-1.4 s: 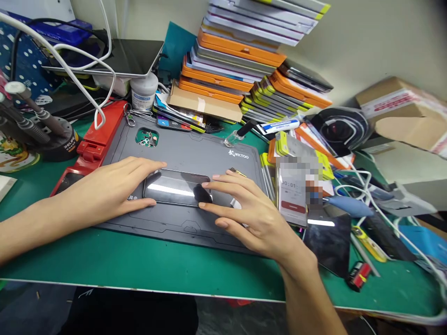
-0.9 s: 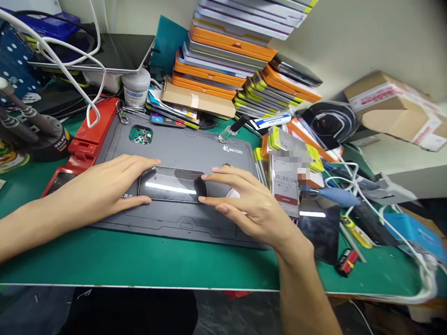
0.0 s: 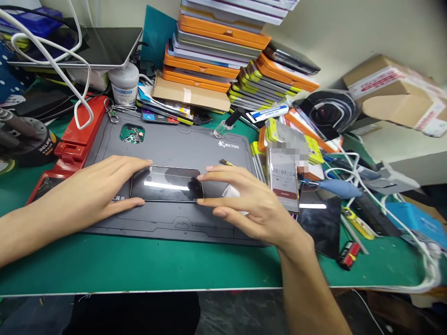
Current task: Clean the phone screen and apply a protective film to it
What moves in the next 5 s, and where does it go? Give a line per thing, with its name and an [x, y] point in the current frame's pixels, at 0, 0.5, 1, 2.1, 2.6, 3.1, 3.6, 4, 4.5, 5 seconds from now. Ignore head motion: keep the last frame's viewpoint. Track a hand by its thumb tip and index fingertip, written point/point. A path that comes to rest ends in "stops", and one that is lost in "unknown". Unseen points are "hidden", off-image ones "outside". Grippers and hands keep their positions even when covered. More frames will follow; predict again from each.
left hand: [146, 202]/[150, 163] [146, 202]/[150, 161] [146, 203]/[150, 160] [145, 199]/[150, 162] [143, 198]/[149, 161] [145, 195]/[136, 161] [145, 197]/[126, 165] [144, 197]/[125, 165] [139, 195]/[126, 166] [139, 196]/[129, 179]
right hand: [214, 207]/[199, 206] [205, 210]/[193, 204] [199, 210]/[186, 202] [187, 214]/[173, 195] [169, 206]/[158, 185] [182, 172]/[175, 163] [178, 200]/[174, 164] stops

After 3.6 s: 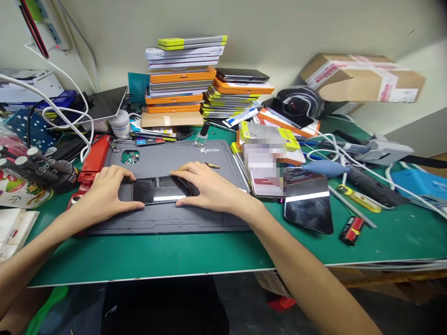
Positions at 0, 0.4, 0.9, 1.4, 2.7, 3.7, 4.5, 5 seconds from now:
left hand: [147, 204]/[132, 182] [147, 204]/[131, 182] [143, 204]/[132, 183] [143, 204]/[135, 193] [143, 204]/[134, 181] [144, 207]/[136, 182] stops
right hand: [174, 204]/[167, 175] [175, 204]/[167, 176] [174, 203]/[167, 177] [175, 202]/[168, 178] [175, 202]/[168, 178] [175, 203]/[170, 177] [175, 202]/[171, 177] [160, 220]/[156, 188]

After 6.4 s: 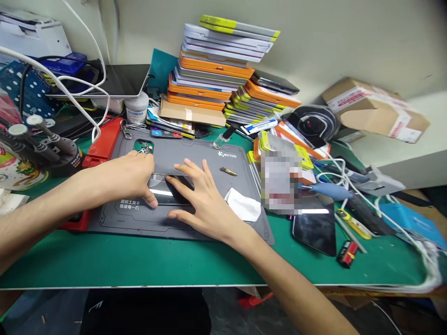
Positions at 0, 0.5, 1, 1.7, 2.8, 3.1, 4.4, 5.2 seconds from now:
left hand: [153, 207]/[149, 175] [153, 208]/[149, 175] [152, 207]/[149, 175] [149, 202]/[144, 174] [153, 202]/[146, 172] [153, 202]/[145, 172] [151, 200]/[145, 173] [155, 183]/[144, 172]
right hand: [164, 213]/[164, 181] [166, 205]/[164, 179] [152, 213]/[154, 179] [148, 203]/[150, 176] [191, 200]/[189, 170] [192, 199]/[187, 167] [201, 193]/[186, 174] [197, 179]/[185, 174]

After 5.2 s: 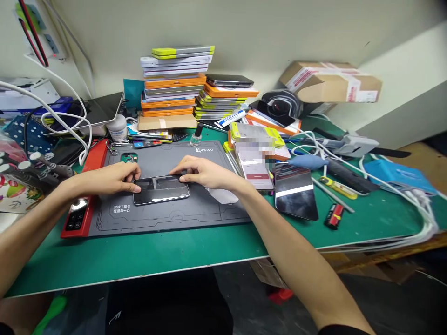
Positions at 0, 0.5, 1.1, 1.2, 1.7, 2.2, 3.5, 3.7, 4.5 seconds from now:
clear glass screen protector: [161, 189] [162, 188] [162, 190] [164, 190] [161, 190] [163, 188] [167, 182] stops
left hand: [142, 189]/[134, 182] [139, 176]/[133, 181] [140, 174]/[135, 179] [141, 175]/[136, 180] [142, 174]/[137, 180] [143, 194]/[148, 187] [155, 203]/[174, 180] [155, 203]/[174, 181] [154, 199]/[170, 185]
right hand: [179, 178]/[169, 176] [174, 174]/[171, 177] [174, 174]/[171, 177] [174, 175]/[172, 178] [174, 174]/[171, 177] [178, 180]/[174, 180] [194, 191]/[182, 186] [194, 192]/[181, 186] [190, 175]/[180, 181]

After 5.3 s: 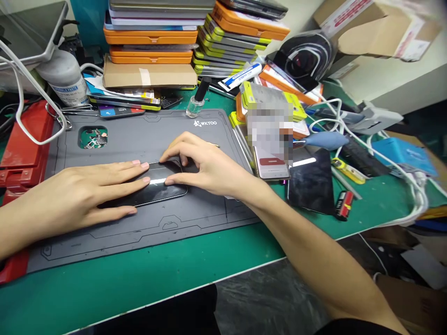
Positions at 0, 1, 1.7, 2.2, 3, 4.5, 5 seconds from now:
small gold brush with black bristles: [215, 146] [215, 146] [215, 146] [205, 135] [173, 157] [180, 170] [181, 176]
right hand: [160, 184]/[161, 165] [168, 188]/[156, 158] [207, 142]/[208, 135] [205, 143]/[200, 141] [175, 170]/[171, 163] [189, 170]/[183, 174] [188, 171]/[181, 176]

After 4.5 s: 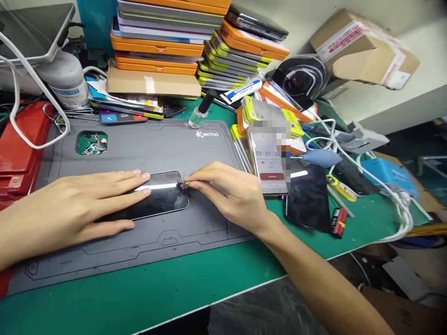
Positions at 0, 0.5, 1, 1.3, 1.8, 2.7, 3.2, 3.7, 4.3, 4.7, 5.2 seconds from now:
small gold brush with black bristles: [184, 184] [185, 190] [187, 186] [184, 182] [185, 183] [187, 186] [187, 185] [187, 184] [190, 181] [182, 188] [189, 208]
right hand: [192, 183]/[186, 186] [191, 183]/[183, 189] [192, 183]/[184, 188] [192, 182]/[186, 186] [193, 183]/[188, 189] [193, 182]/[185, 188] [192, 183]/[187, 189] [195, 184]/[185, 189] [195, 179]/[183, 174] [185, 185]/[178, 189] [193, 198]/[186, 201]

